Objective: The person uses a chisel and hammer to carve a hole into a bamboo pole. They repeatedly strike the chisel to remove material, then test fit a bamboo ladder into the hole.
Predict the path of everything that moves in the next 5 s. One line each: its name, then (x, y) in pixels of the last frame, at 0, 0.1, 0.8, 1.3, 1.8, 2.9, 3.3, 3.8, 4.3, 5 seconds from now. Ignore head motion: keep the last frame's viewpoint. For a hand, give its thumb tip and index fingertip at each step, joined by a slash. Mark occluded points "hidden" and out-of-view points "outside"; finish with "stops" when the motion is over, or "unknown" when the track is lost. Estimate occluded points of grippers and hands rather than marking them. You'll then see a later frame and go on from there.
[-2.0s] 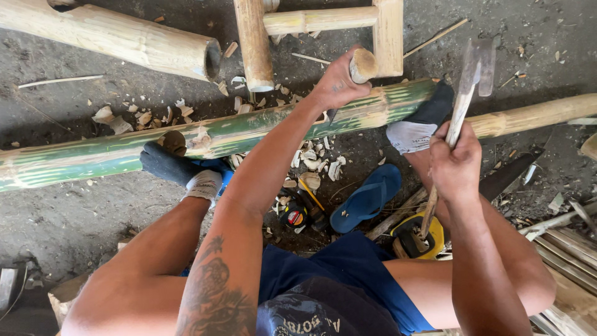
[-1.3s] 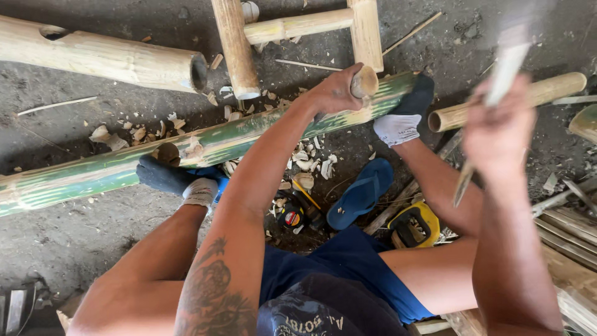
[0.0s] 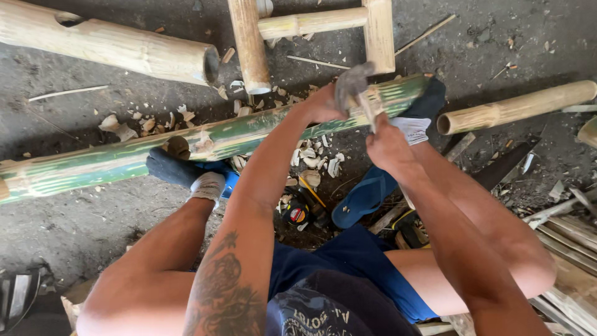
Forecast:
claw hammer with wooden handle: (369, 114) (363, 116) (375, 89) (399, 19) (431, 48) (397, 74) (462, 31) (373, 35) (363, 103) (357, 80)
chisel with wooden handle: (340, 105) (338, 108) (298, 65) (299, 64) (304, 72) (324, 68) (303, 81) (303, 88) (313, 102) (303, 88)
left hand: (349, 121)/(354, 96) (342, 116)/(343, 97) (305, 57)/(299, 38) (311, 59)/(306, 39) (314, 70)/(309, 47) (342, 67)/(331, 40) (318, 80)/(309, 56) (317, 93)/(312, 73) (328, 106)/(324, 82) (319, 88)/(308, 63)
right hand: (378, 132)/(387, 113) (367, 131)/(373, 119) (369, 107)/(372, 99) (391, 36)/(388, 17) outside (394, 91)/(393, 85) (430, 53)/(433, 36) (365, 53)/(363, 42) (362, 115)/(367, 106) (359, 104)/(360, 86)

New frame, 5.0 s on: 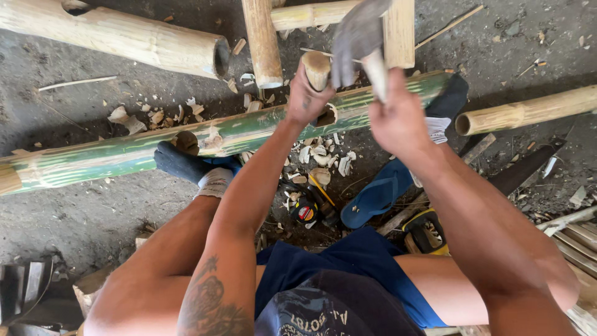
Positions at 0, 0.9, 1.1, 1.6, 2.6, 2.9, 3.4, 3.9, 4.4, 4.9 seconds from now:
claw hammer with wooden handle: (377, 77) (352, 89) (357, 105) (371, 92) (333, 120) (363, 103) (355, 91) (302, 103) (337, 108) (377, 101)
chisel with wooden handle: (317, 82) (325, 91) (345, 90) (304, 92) (305, 98) (302, 89) (293, 106) (291, 112) (304, 101) (318, 90)
left hand: (335, 82)/(324, 55) (341, 98)/(335, 75) (359, 102)/(351, 82) (322, 87)/(308, 74) (331, 100)/(324, 90) (326, 83)/(312, 72) (309, 94)/(293, 90) (311, 105)/(297, 99) (330, 109)/(311, 96) (327, 85)/(319, 66)
right hand: (378, 103)/(381, 83) (361, 108)/(369, 93) (364, 124)/(370, 111) (375, 110)/(377, 98) (344, 135)/(349, 119) (369, 121)/(372, 107) (364, 113)/(366, 104) (325, 123)/(328, 104) (346, 125)/(349, 111) (381, 121)/(384, 109)

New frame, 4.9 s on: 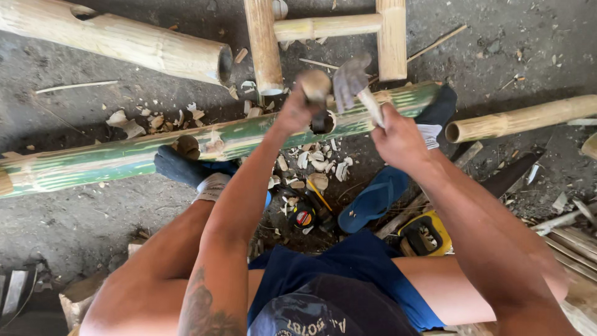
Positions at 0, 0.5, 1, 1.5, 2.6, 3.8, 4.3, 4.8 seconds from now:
claw hammer with wooden handle: (372, 108) (381, 87) (351, 44) (348, 61) (399, 82) (388, 54) (385, 104) (401, 105)
chisel with wooden handle: (316, 98) (311, 75) (322, 68) (326, 73) (312, 82) (331, 94) (330, 105) (319, 93)
left hand: (325, 93)/(317, 77) (325, 53)/(309, 45) (335, 60)/(311, 51) (344, 70)/(324, 60) (326, 70)/(315, 60) (347, 94)/(338, 82) (345, 104)/(329, 89) (339, 84)/(330, 73)
right hand: (377, 127)/(380, 116) (384, 102)/(383, 99) (370, 63)/(371, 48) (369, 79)/(369, 67) (401, 99)/(404, 90) (386, 88)/(393, 67) (391, 123)/(398, 109) (401, 122)/(403, 114)

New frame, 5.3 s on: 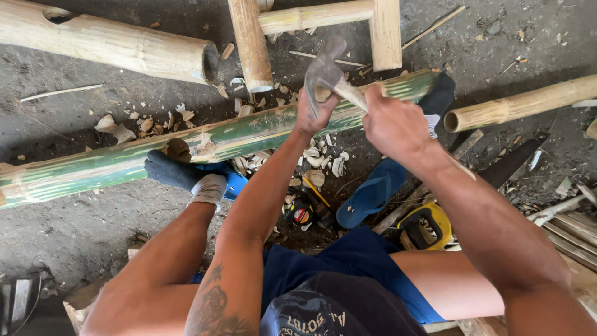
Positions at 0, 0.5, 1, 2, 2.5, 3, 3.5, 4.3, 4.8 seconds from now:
claw hammer with wooden handle: (353, 95) (360, 91) (358, 94) (387, 105) (393, 99) (385, 90) (363, 94) (343, 117) (367, 105)
chisel with wooden handle: (321, 97) (328, 95) (328, 100) (310, 86) (329, 90) (330, 89) (329, 93) (312, 118) (291, 88)
left hand: (341, 90)/(338, 77) (345, 95)/(342, 81) (341, 102)/(337, 89) (329, 81)/(317, 62) (349, 90)/(348, 76) (354, 94)/(353, 77) (345, 99)/(345, 86) (328, 116)/(326, 100) (304, 73)/(297, 75)
right hand: (373, 109)/(379, 100) (379, 113)/(382, 100) (368, 107)/(372, 95) (391, 125)/(393, 117) (396, 117)/(397, 107) (388, 113)/(392, 101) (378, 112)/(383, 92) (358, 127)/(363, 110) (371, 124)/(374, 115)

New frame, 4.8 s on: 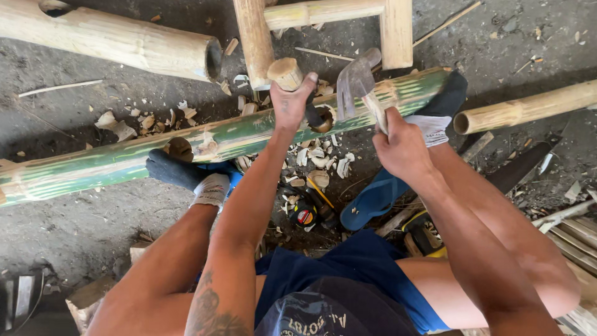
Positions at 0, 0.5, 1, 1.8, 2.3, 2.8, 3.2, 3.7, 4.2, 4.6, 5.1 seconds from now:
claw hammer with wooden handle: (376, 112) (339, 99) (344, 111) (361, 121) (361, 143) (403, 163) (404, 200) (384, 201) (356, 184) (354, 175) (353, 202)
chisel with wooden handle: (297, 91) (309, 104) (317, 112) (331, 121) (318, 120) (337, 145) (335, 153) (334, 150) (325, 147) (325, 138) (316, 155)
left hand: (311, 76)/(303, 78) (325, 97)/(322, 89) (337, 110)/(330, 96) (339, 119)/(340, 110) (329, 116)/(321, 105) (351, 163)/(363, 147) (336, 177)/(354, 155) (337, 173)/(351, 152) (331, 168)/(339, 142) (324, 160)/(338, 135) (323, 175)/(332, 162)
right hand: (380, 132)/(383, 122) (361, 111)/(362, 98) (363, 122)/(363, 104) (373, 138)/(382, 124) (370, 157)/(377, 145) (390, 166)/(394, 161) (394, 203)/(393, 193) (374, 193)/(380, 192) (454, 77)/(432, 74) (346, 184)/(357, 177) (344, 211)/(360, 203)

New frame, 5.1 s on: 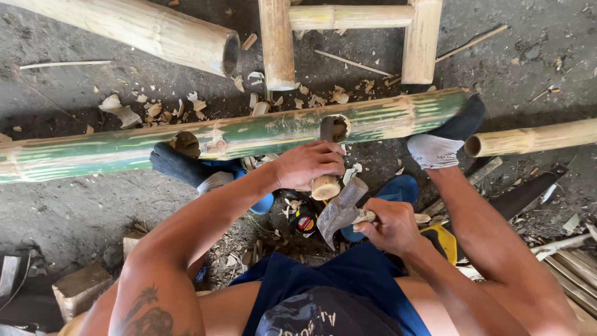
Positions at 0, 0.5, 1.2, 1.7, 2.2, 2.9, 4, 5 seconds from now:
claw hammer with wooden handle: (362, 215) (357, 194) (351, 170) (429, 159) (420, 196) (369, 221) (379, 215) (380, 188)
chisel with wooden handle: (326, 163) (320, 160) (319, 148) (369, 137) (345, 164) (337, 169) (353, 159) (353, 150)
left hand: (330, 184)/(343, 172) (325, 177)/(339, 161) (323, 155)/(332, 143) (378, 140)/(370, 115) (344, 172)/(363, 179) (332, 187)/(364, 181) (347, 184)/(369, 170) (351, 167)/(367, 146)
right hand: (352, 223)/(368, 216) (348, 212)/(369, 203) (344, 191)/(358, 183) (421, 169)/(418, 176) (413, 201)/(421, 201) (363, 237)/(384, 230) (369, 224)/(385, 220) (372, 190)/(383, 180)

